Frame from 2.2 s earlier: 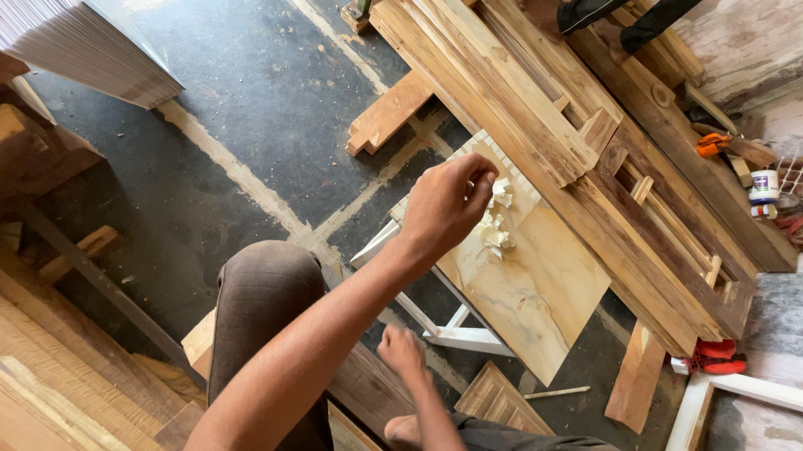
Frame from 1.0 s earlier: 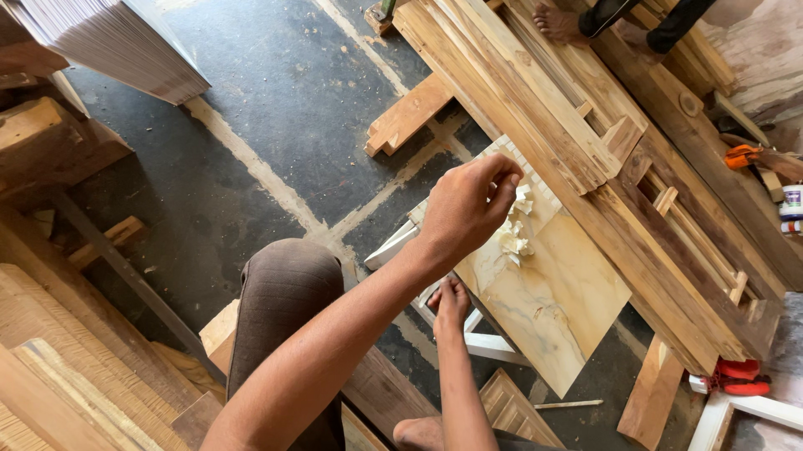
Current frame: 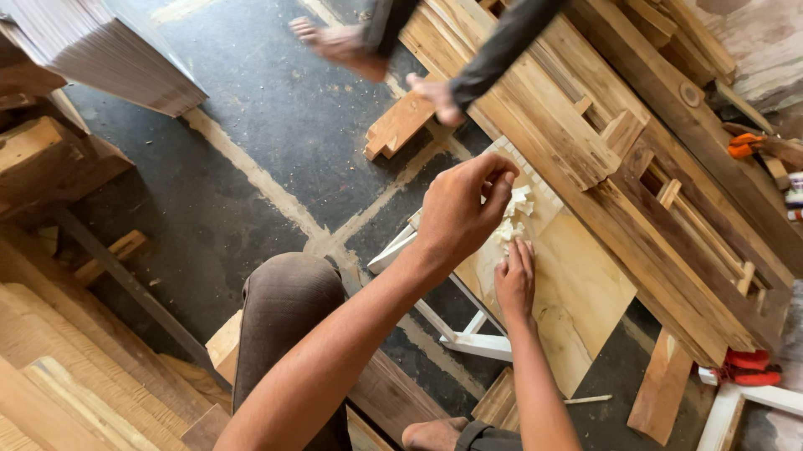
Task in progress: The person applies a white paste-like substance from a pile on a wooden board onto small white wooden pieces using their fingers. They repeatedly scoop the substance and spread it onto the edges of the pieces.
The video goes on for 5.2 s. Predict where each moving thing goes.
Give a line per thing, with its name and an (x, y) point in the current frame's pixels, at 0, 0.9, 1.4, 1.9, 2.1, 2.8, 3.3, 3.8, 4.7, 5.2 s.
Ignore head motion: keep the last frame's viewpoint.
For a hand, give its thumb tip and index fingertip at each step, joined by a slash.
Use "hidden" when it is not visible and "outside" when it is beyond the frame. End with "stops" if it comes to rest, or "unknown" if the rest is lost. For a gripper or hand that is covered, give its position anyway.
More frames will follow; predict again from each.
beige marble-patterned tile: (529, 261) (529, 261) (529, 261) (529, 261) (529, 261) (529, 261) (529, 261) (529, 261) (541, 281) (523, 263)
strip of masking tape: hidden hidden hidden hidden hidden hidden (366, 365) (514, 245) hidden hidden
left hand: (510, 177)/(509, 173) (508, 182)/(507, 179) (511, 184)/(510, 181) (512, 183)/(514, 179) (513, 183)/(515, 179) (511, 185)/(511, 182) (514, 184)/(512, 180) (508, 177)/(508, 176) (441, 200)/(427, 189) (420, 203)/(406, 220)
right hand: (503, 263)/(511, 243) (444, 263)/(472, 245) (447, 258)/(467, 246) (462, 249)/(466, 247) (460, 249)/(463, 244) (423, 276)/(437, 267) (363, 363)/(368, 362) (516, 232)/(526, 241) (542, 377)/(561, 384) (531, 336)/(506, 339)

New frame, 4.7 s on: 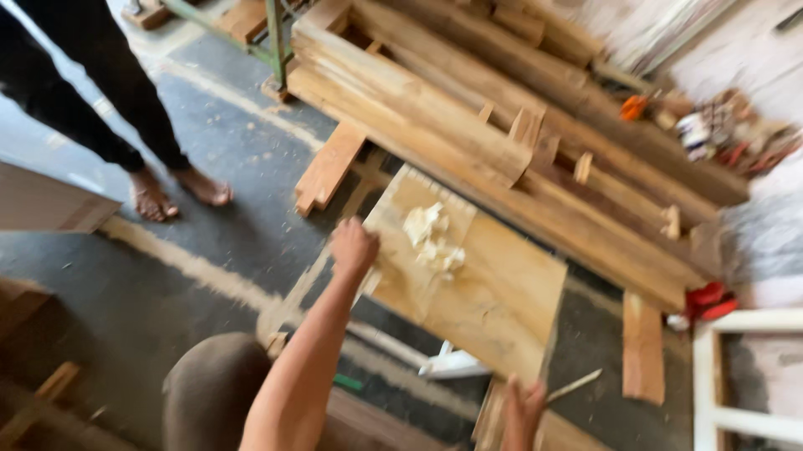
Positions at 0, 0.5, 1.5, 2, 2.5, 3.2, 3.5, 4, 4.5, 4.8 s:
beige marble-patterned tile: (464, 276) (454, 266) (465, 264) (456, 258) stops
strip of masking tape: hidden hidden hidden hidden hidden (445, 346) (453, 358) (451, 361) hidden hidden
left hand: (374, 232)/(359, 225) (360, 241)/(352, 260) (411, 245)/(394, 235) (407, 237)/(390, 229) (402, 233)/(388, 227) (404, 236)/(392, 228) (409, 239)/(397, 230) (425, 247)/(407, 243) (430, 245)/(415, 239) (420, 239)/(404, 235)
right hand: (514, 370)/(534, 372) (495, 335)/(474, 345) (449, 355)/(438, 332) (450, 350)/(444, 327) (446, 339)/(446, 328) (453, 352)/(456, 341) (463, 366)/(464, 358) (472, 365)/(473, 359) (449, 362)/(447, 368) (458, 353)/(454, 356)

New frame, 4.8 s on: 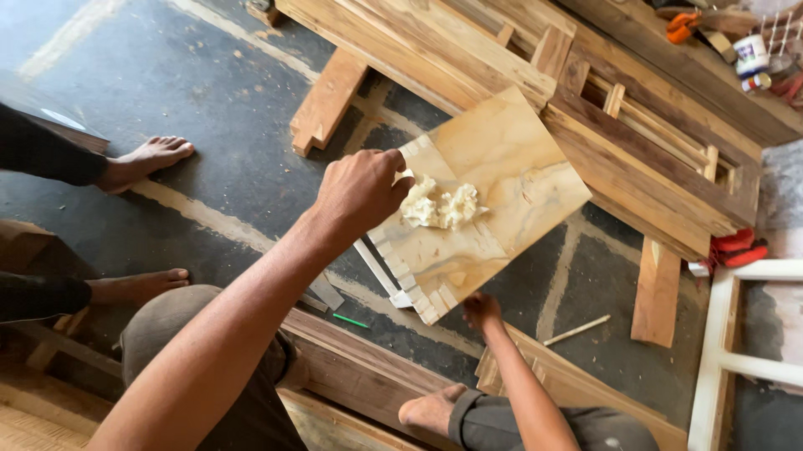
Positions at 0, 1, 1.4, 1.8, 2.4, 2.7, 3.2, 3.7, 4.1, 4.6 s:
left hand: (410, 179)/(391, 176) (408, 176)/(385, 174) (409, 181)/(387, 179) (405, 183)/(387, 179) (410, 184)/(393, 180) (414, 183)/(394, 180) (422, 183)/(401, 183) (444, 197)/(427, 192) (432, 196)/(414, 191) (427, 193)/(405, 186)
right hand: (466, 292)/(462, 295) (446, 262)/(455, 231) (453, 314)/(443, 279) (453, 310)/(450, 285) (446, 285)/(445, 286) (455, 309)/(454, 303) (472, 340)/(475, 339) (437, 300)/(431, 305) (447, 314)/(443, 324) (465, 304)/(458, 300)

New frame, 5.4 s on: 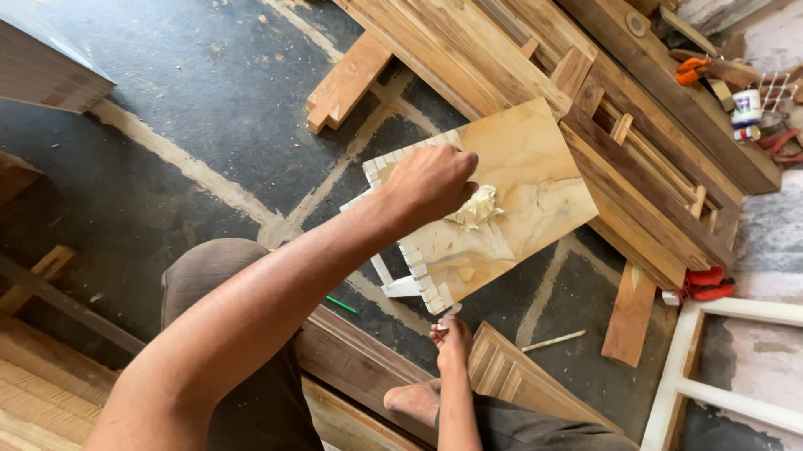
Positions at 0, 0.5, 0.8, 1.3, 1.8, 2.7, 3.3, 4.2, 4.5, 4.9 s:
strip of masking tape: (449, 313) (479, 213) hidden hidden hidden hidden hidden hidden hidden hidden
strip of masking tape: hidden hidden hidden hidden hidden hidden (457, 322) (437, 303) (460, 223) (469, 227)
right hand: (450, 315)/(448, 316) (490, 218)/(489, 212) (455, 243)/(461, 218) (443, 319)/(448, 278) (452, 311)/(456, 293) (449, 290)/(453, 285) (466, 333)/(464, 326) (441, 295)/(456, 299) (457, 204)/(469, 207) (468, 214)/(490, 203)

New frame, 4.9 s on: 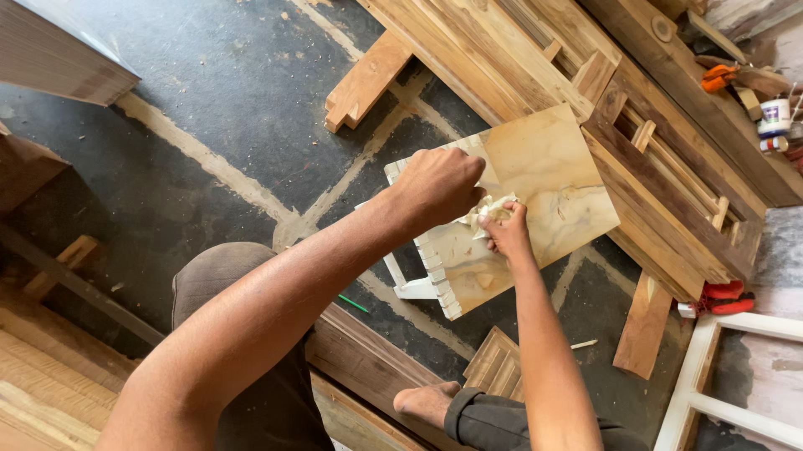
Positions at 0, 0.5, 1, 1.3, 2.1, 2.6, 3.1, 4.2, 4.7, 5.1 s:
strip of masking tape: hidden hidden (452, 306) (452, 306) (420, 304) (464, 270) (479, 228) hidden hidden hidden
strip of masking tape: hidden hidden hidden hidden hidden hidden hidden (453, 305) (448, 306) (432, 306)
left hand: (483, 194)/(461, 185) (483, 199)/(465, 187) (476, 218)/(460, 204) (474, 222)/(456, 210) (477, 225)/(460, 213) (483, 216)/(464, 205) (479, 205)/(459, 193) (482, 224)/(464, 212) (481, 226)/(465, 213) (478, 219)/(460, 212)
right hand: (482, 217)/(505, 207) (449, 324)/(464, 298) (443, 317)/(456, 298) (452, 313)/(460, 290) (416, 329)/(416, 330) (474, 291)/(472, 297) (485, 224)/(499, 233) (442, 309)/(458, 295) (454, 296)/(455, 289) (429, 320)/(428, 322)

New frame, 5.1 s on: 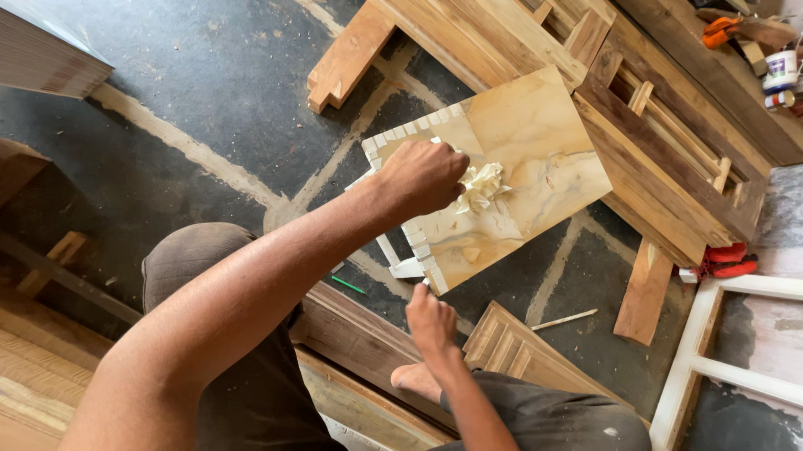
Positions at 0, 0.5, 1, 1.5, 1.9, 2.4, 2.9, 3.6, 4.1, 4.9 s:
strip of masking tape: (425, 283) (447, 245) (470, 206) hidden hidden hidden hidden hidden hidden hidden
strip of masking tape: hidden hidden hidden hidden hidden hidden hidden (431, 255) (391, 308) (455, 278)
left hand: (458, 189)/(439, 183) (465, 181)/(444, 170) (461, 172)/(441, 161) (466, 185)/(448, 174) (461, 186)/(442, 174) (463, 176)/(444, 165) (439, 138)/(423, 131) (410, 232)/(412, 227) (413, 271)/(393, 276) (438, 194)/(437, 179)
right hand: (423, 297)/(423, 299) (411, 300)/(421, 300) (471, 204)/(487, 211) (425, 287)/(436, 255) (426, 279)/(440, 257) (426, 276)/(440, 251) (435, 263)/(437, 258) (443, 259)/(440, 246) (396, 324)/(402, 314) (442, 273)/(449, 265)

